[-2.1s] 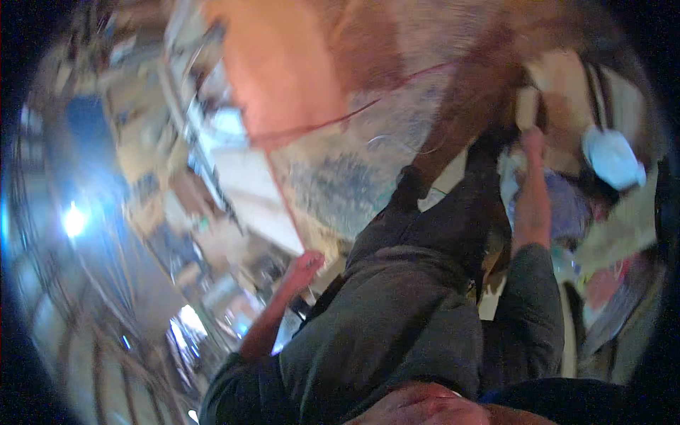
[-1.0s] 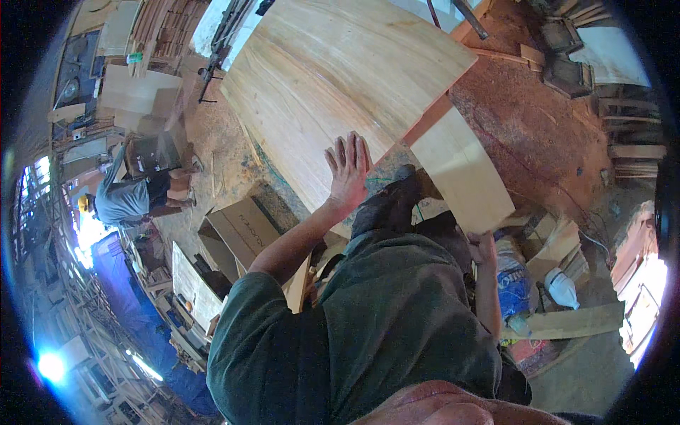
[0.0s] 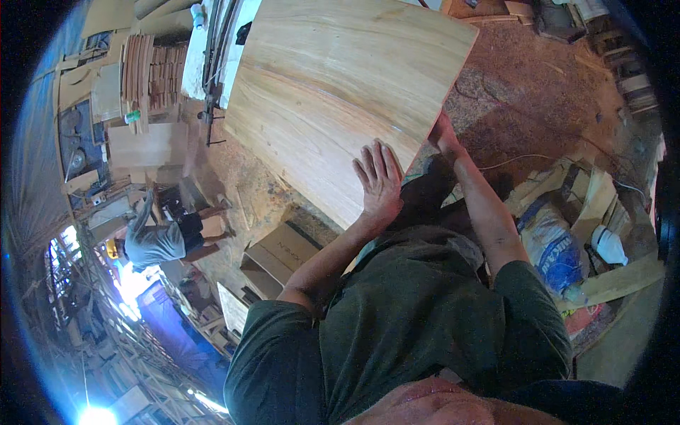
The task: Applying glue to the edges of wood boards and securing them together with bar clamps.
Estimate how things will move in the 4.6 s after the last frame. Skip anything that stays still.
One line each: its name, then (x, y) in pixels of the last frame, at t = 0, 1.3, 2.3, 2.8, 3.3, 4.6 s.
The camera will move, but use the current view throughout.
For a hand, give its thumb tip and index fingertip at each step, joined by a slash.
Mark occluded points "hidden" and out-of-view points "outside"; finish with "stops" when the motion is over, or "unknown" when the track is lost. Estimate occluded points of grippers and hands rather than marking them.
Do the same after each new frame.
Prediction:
large glued wooden panel: (340, 90) hidden (306, 68) (333, 86) (338, 102) (333, 87)
small pale plywood board: hidden (360, 74) (360, 80) (368, 88) hidden hidden
right hand: (413, 115)/(409, 102) (384, 103)/(390, 58) (380, 118)/(395, 69) (379, 107)/(393, 65) (422, 109)/(446, 83) (337, 85)/(345, 55)

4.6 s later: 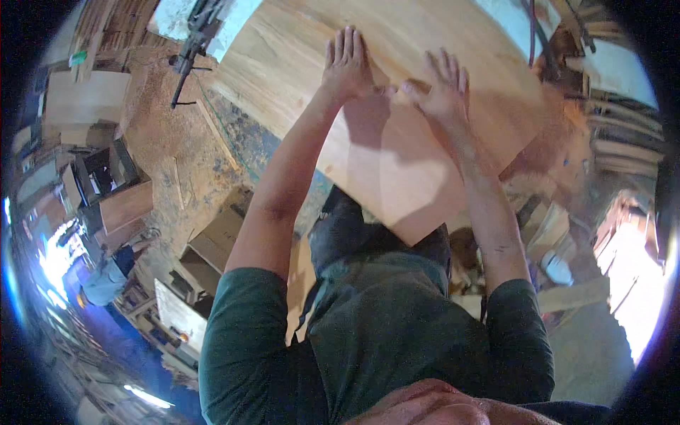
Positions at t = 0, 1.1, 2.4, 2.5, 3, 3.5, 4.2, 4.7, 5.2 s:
large glued wooden panel: (393, 80) (392, 75) (392, 75) (392, 75) (377, 72) (378, 73) stops
left hand: (392, 88)/(355, 29) (405, 48)/(395, 17) (401, 44)/(391, 13) (405, 45)/(398, 18) (398, 44)/(391, 19) (408, 52)/(396, 21) stops
right hand: (409, 83)/(430, 54) (402, 103)/(405, 121) (403, 81)/(407, 98) (444, 67)/(450, 72) (475, 15)/(486, 36) (483, 10)/(484, 35) (475, 9)/(492, 38) (476, 15)/(493, 46) (478, 19)/(496, 43)

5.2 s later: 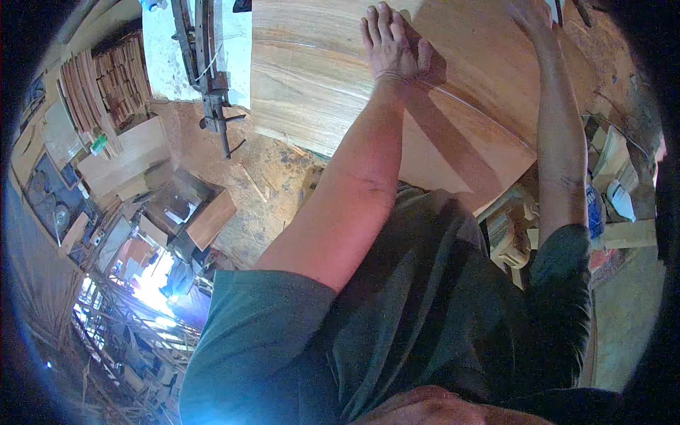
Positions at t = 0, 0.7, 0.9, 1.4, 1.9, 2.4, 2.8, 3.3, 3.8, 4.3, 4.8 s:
right hand: outside outside/(511, 5) outside outside (477, 62)/(483, 60) (448, 98)/(456, 114) (484, 16)/(494, 11) outside stops

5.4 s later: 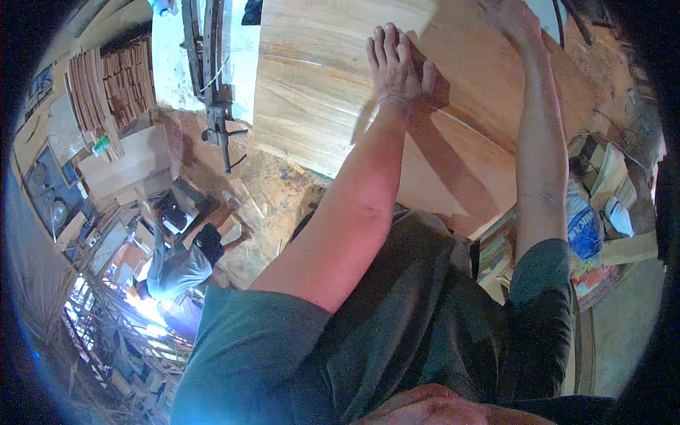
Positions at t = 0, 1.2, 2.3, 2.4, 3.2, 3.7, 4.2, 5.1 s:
large glued wooden panel: (409, 88) (406, 93) (418, 95) (418, 95) (413, 85) (414, 84) (410, 115) (399, 125)
left hand: (434, 65)/(404, 33) (439, 64)/(414, 30) (428, 97)/(412, 30) (429, 98)/(414, 30) (280, 132)/(289, 134) (304, 135)/(276, 141) (434, 8)/outside (429, 23)/(411, 25)
right hand: outside/(501, 5) outside/(494, 4) outside/(505, 6) outside/(506, 8) outside/(498, 6) (483, 4)/(506, 17) (483, 39)/(505, 53) (466, 33)/(456, 17)

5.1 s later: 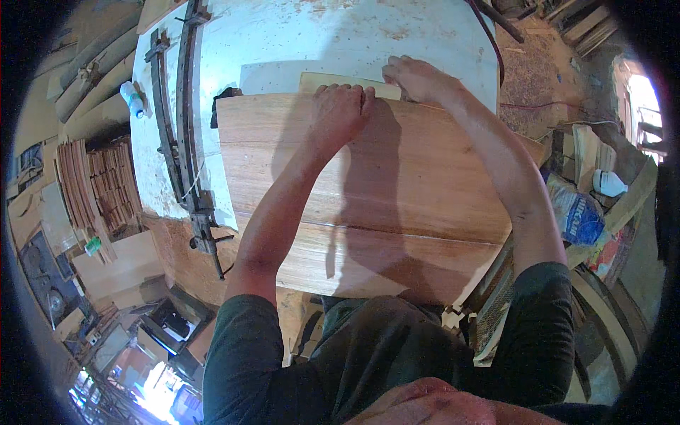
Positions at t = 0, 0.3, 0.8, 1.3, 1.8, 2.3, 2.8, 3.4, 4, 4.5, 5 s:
large glued wooden panel: (372, 202) (370, 201) (366, 201) (363, 202) (351, 199) (350, 198) (356, 191) (381, 193) (381, 171) (390, 168) (394, 153)
small pale plywood board: (348, 85) (345, 83) (350, 82) (445, 69) (373, 54) (382, 21) (389, 19) stops
left hand: (370, 92)/(355, 100) (368, 91)/(353, 102) (367, 92)/(354, 102) (373, 92)/(358, 106) (364, 90)/(354, 103) (368, 89)/(355, 103) (396, 85)/(384, 91) (255, 241)/(235, 236) (267, 243)/(254, 248) (288, 245)/(274, 244) (274, 205)/(255, 197)
right hand: (406, 89)/(392, 76) (397, 86)/(398, 78) (354, 75)/(342, 61) (421, 29)/(414, 5) (352, 52)/(358, 6) (375, 41)/(368, 17) (484, 130)/(506, 99) (497, 229)/(495, 219) (510, 178)/(506, 170) (533, 187)/(532, 179) (529, 181)/(526, 181)

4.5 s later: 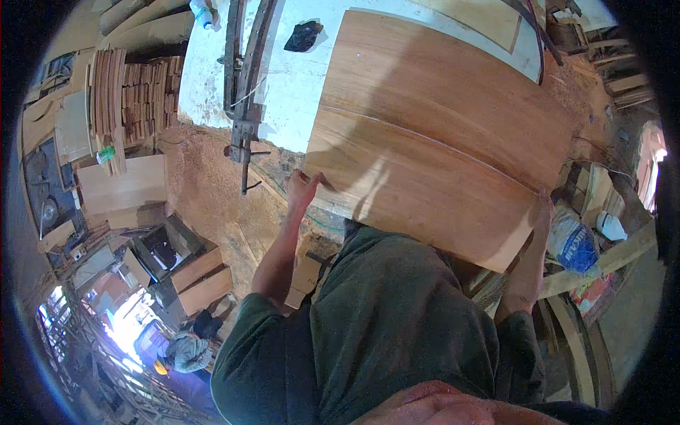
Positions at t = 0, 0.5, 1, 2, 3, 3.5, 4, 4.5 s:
large glued wooden panel: (430, 133) (433, 126) (441, 137) (422, 136) (422, 107) (429, 115) (429, 121) (453, 131)
left hand: (320, 174)/(305, 172) (320, 133)/(304, 122) (324, 107)/(316, 101) (302, 186)/(304, 175) (303, 151)/(274, 152) (412, 95)/(407, 72) (401, 96)/(398, 74) (341, 134)/(322, 126)
right hand: (545, 194)/(545, 187) (542, 186)/(540, 185) (556, 201)/(554, 196) (555, 187)/(544, 181) (532, 167)/(536, 161) (530, 172)/(529, 168) (534, 176)/(529, 170) (537, 172)/(525, 168)

